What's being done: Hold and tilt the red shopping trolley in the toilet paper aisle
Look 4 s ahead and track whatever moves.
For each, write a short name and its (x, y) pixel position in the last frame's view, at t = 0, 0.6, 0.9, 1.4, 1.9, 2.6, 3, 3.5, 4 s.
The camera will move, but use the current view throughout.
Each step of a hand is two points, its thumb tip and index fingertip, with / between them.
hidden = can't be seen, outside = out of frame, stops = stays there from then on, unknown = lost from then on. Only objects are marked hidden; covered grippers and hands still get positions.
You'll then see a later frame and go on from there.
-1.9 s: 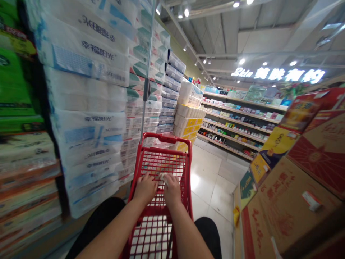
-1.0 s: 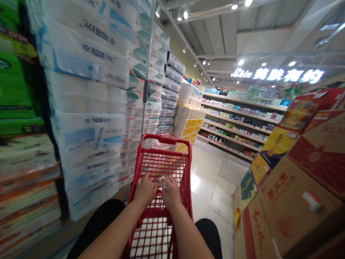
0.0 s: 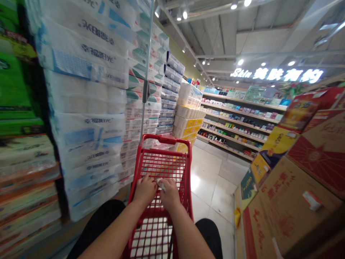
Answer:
crumpled white cloth: (161, 183) (163, 180) (166, 179) (161, 184) (168, 179) (163, 179) (161, 184) (172, 184) (161, 193)
right hand: (165, 189)/(159, 181) (168, 187)/(163, 177) (169, 186)/(164, 177) (167, 189)/(161, 182) (171, 186)/(166, 177) (168, 187)/(162, 176) (167, 189)/(161, 180) (175, 192)/(171, 182) (167, 199)/(158, 192)

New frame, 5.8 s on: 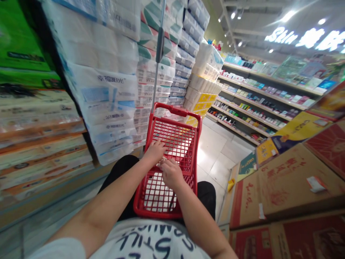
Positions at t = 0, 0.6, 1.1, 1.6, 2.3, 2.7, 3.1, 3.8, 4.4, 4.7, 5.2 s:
crumpled white cloth: (160, 164) (176, 156) (181, 150) (170, 141) (177, 135) (175, 135) (172, 130) (169, 130) (167, 129) (167, 132) (184, 130)
left hand: (164, 152)/(167, 151) (163, 150)/(167, 149) (162, 150)/(167, 149) (163, 149)/(165, 151) (167, 143)/(167, 140) (170, 142)/(167, 143) (169, 142)/(167, 144) (167, 145)/(166, 142) (167, 142)/(166, 145) stops
right hand: (167, 168)/(161, 168) (180, 164)/(174, 153) (185, 157)/(180, 148) (176, 145)/(171, 139) (178, 139)/(176, 132) (178, 141)/(173, 133) (175, 133)/(173, 125) unknown

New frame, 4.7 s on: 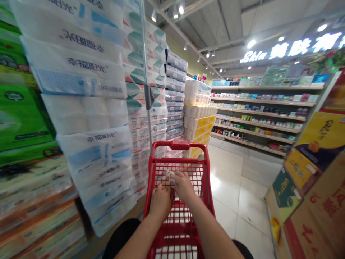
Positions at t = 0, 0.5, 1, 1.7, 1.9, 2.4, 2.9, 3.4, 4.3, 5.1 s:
crumpled white cloth: (170, 176) (189, 168) (190, 177) (180, 177) (185, 176) (175, 180) (178, 182) stops
right hand: (181, 181)/(173, 174) (191, 177)/(187, 167) (194, 184)/(189, 176) (186, 189)/(178, 181) (186, 189)/(179, 179) (180, 190)/(173, 185) (183, 190)/(176, 182) stops

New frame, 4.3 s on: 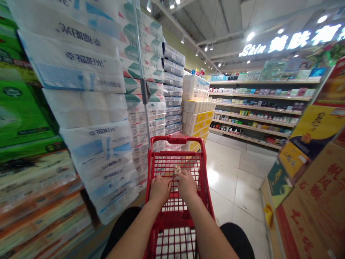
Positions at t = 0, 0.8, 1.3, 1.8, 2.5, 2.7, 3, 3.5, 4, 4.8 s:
red shopping trolley: (176, 201) (175, 201) (176, 201) (175, 201) (175, 201) (176, 200) (176, 198) (176, 198) (175, 197) (175, 184)
crumpled white cloth: (178, 171) (178, 170) (189, 167) (181, 170) (182, 169) (186, 168) (186, 167) (180, 170) (182, 167) (187, 158)
left hand: (171, 182)/(173, 182) (171, 182)/(173, 181) (172, 182)/(173, 181) (171, 182)/(173, 181) (172, 182)/(173, 181) (172, 181)/(173, 180) (172, 181)/(173, 180) (172, 180)/(173, 180) (172, 180)/(173, 179) (172, 173)/(172, 172)
right hand: (184, 179)/(179, 174) (183, 179)/(177, 174) (192, 175)/(187, 168) (188, 176)/(182, 171) (188, 175)/(182, 171) (190, 174)/(185, 169) (189, 174)/(184, 169) (185, 175)/(181, 170) (189, 179)/(185, 161) (188, 164)/(184, 160)

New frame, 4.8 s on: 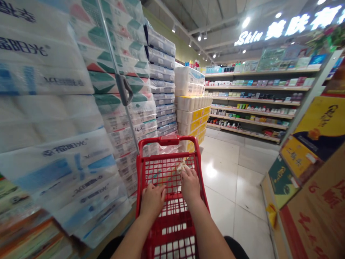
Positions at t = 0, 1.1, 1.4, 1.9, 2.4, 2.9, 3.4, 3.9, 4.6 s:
red shopping trolley: (169, 204) (166, 214) (165, 231) (166, 223) (169, 218) (170, 222) stops
crumpled white cloth: (183, 168) (176, 174) (176, 186) (172, 193) (170, 192) (169, 198) (173, 193) (165, 202) (166, 205)
left hand: (165, 190)/(166, 187) (161, 198)/(160, 194) (158, 211)/(159, 205) (158, 215)/(160, 206) (160, 208)/(162, 203) (162, 206)/(163, 202) (162, 206)/(163, 202) (160, 207)/(162, 207) (160, 207)/(163, 206)
right hand: (184, 177)/(180, 172) (177, 181)/(176, 171) (176, 193)/(173, 189) (180, 205)/(169, 193) (178, 204)/(170, 191) (178, 204)/(168, 196) (179, 203)/(170, 198) (175, 218)/(160, 211) (178, 210)/(166, 197)

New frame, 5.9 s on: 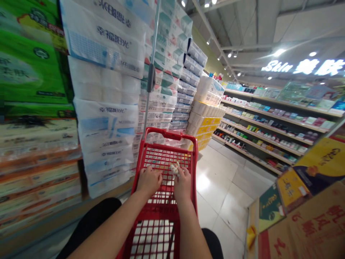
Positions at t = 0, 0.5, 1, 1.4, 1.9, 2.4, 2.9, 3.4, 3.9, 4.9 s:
crumpled white cloth: (175, 170) (166, 174) (171, 171) (183, 166) (177, 171) (181, 168) (178, 170) (165, 172) (177, 171) (179, 170)
right hand: (177, 178)/(175, 167) (173, 180)/(168, 170) (172, 181)/(174, 167) (186, 174)/(185, 164) (185, 177)/(178, 167) (183, 177)/(179, 167) (178, 176)/(175, 171) (171, 181)/(164, 177) (178, 178)/(173, 170) (178, 177)/(176, 169)

